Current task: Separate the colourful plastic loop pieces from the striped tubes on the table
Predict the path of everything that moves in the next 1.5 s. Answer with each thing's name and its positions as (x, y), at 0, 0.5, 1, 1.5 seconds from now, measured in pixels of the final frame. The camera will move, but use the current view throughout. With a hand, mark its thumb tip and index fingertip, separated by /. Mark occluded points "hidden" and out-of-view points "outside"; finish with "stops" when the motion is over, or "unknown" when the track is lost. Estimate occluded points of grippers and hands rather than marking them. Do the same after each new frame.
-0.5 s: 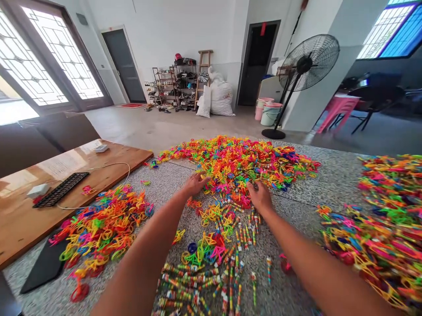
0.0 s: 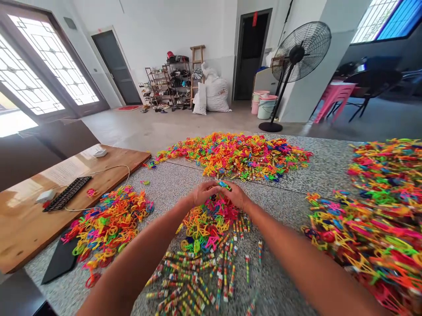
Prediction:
small heap of colourful plastic loops: (211, 219) (195, 242) (202, 247) (202, 247)
left hand: (221, 188)/(222, 191) outside/(208, 295) outside/(220, 284) outside/(279, 308)
right hand: (219, 188)/(216, 184) (222, 314)/(215, 267) (290, 252)/(283, 240) (348, 229)/(337, 219)

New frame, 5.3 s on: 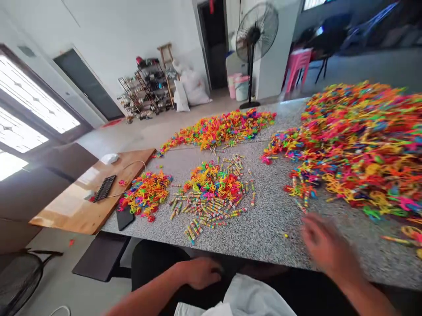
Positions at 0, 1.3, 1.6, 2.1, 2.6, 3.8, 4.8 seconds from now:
pink and yellow loop piece: hidden hidden (203, 189) (220, 196) (226, 201) hidden hidden
left hand: (222, 276)/(226, 274) (199, 186)/(199, 187) (207, 191)/(205, 195) (222, 199)/(219, 192) (224, 200)/(225, 197) (226, 194)/(229, 188) (225, 195)/(224, 188)

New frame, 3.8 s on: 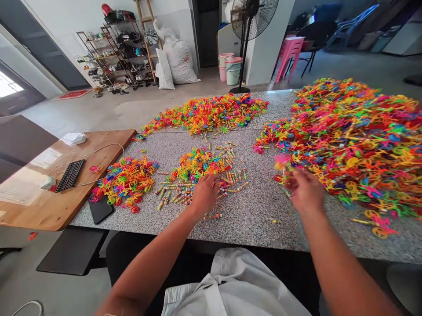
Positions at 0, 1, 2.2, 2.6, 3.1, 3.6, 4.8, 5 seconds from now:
orange and pink loop piece: hidden hidden (229, 184) (143, 160) hidden hidden hidden hidden
striped tube: hidden (229, 183) (238, 191) (241, 191) (232, 197) (229, 196) (225, 177) (223, 187)
left hand: (220, 184)/(224, 178) (219, 185)/(218, 178) (226, 184)/(225, 186) (160, 165)/(161, 167) (200, 177)/(198, 172) (196, 173)/(198, 168) (207, 185)/(203, 184) (207, 187)/(204, 187)

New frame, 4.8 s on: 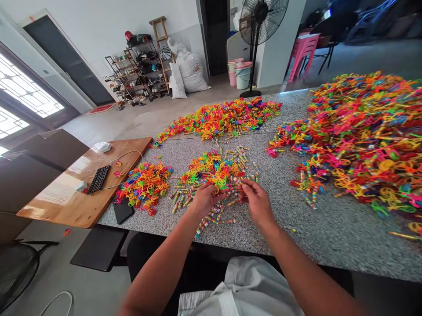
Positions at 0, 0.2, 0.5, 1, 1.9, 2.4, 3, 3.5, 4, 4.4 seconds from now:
striped tube: (237, 182) (236, 192) (237, 194) (237, 194) (244, 200) hidden hidden hidden hidden hidden
green and yellow loop piece: (220, 182) (221, 189) (226, 190) (228, 192) (237, 195) hidden hidden hidden hidden hidden
left hand: (220, 190)/(216, 188) (220, 192)/(216, 191) (225, 189)/(224, 191) (228, 190)/(227, 192) (239, 196)/(235, 200) (228, 195)/(230, 190) (229, 188)/(227, 185) (235, 190)/(236, 194) (232, 189)/(235, 194) (232, 190)/(232, 193)
right hand: (243, 185)/(241, 182) (241, 193)/(240, 192) (240, 196)/(239, 194) (241, 198)/(240, 195) (248, 201)/(247, 200) (234, 227)/(228, 221) (249, 198)/(252, 200) (243, 197)/(246, 196) stops

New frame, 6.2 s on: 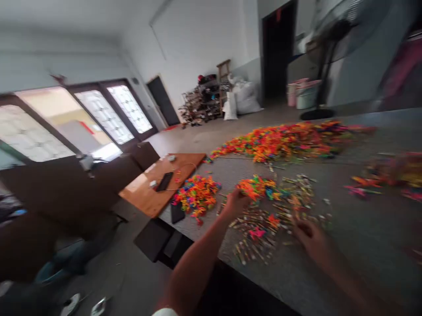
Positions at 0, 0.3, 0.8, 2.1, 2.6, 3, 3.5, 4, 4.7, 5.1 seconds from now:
red-orange loop piece: hidden (267, 206) (273, 212) (279, 223) (281, 226) (282, 226) (288, 233) (288, 237) hidden hidden
striped tube: (295, 216) (282, 223) (285, 222) (289, 227) (292, 228) (293, 231) (301, 238) (299, 241) hidden hidden
left hand: (258, 200)/(253, 198) (263, 203)/(263, 205) (274, 215)/(270, 204) (277, 217)/(281, 219) (279, 218)/(279, 218) (280, 219)/(281, 223) (293, 225)/(289, 231) (292, 230)/(288, 234) (272, 224)/(273, 221) (275, 228)/(273, 218)
right hand: (295, 227)/(296, 229) (283, 230)/(283, 229) (288, 228)/(288, 228) (291, 232)/(290, 230) (293, 232)/(291, 230) (293, 235)/(293, 232) (302, 243)/(300, 240) (304, 251)/(299, 248) (343, 239)/(338, 234) (298, 253)/(296, 252)

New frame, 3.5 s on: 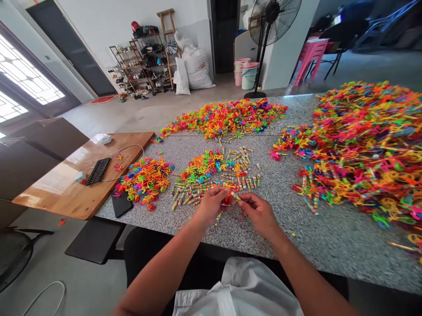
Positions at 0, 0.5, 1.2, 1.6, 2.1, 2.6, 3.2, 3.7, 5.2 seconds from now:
pink loop piece: hidden hidden hidden hidden (202, 182) (225, 189) (229, 192) (232, 187) hidden
striped tube: hidden hidden hidden (236, 196) (248, 201) (234, 190) (238, 192) (240, 190) hidden
left hand: (231, 189)/(229, 195) (231, 193)/(228, 197) (217, 192)/(218, 190) (220, 195)/(218, 187) (207, 177)/(204, 180) (226, 186)/(224, 188) (231, 188)/(229, 191) (230, 187)/(227, 197) (232, 173)/(238, 168)
right hand: (238, 202)/(237, 200) (239, 207)/(236, 205) (262, 190)/(260, 187) (236, 209)/(235, 209) (248, 207)/(246, 199) (231, 193)/(233, 186) (240, 192)/(237, 191) (240, 193)/(238, 193) (252, 182)/(253, 182)

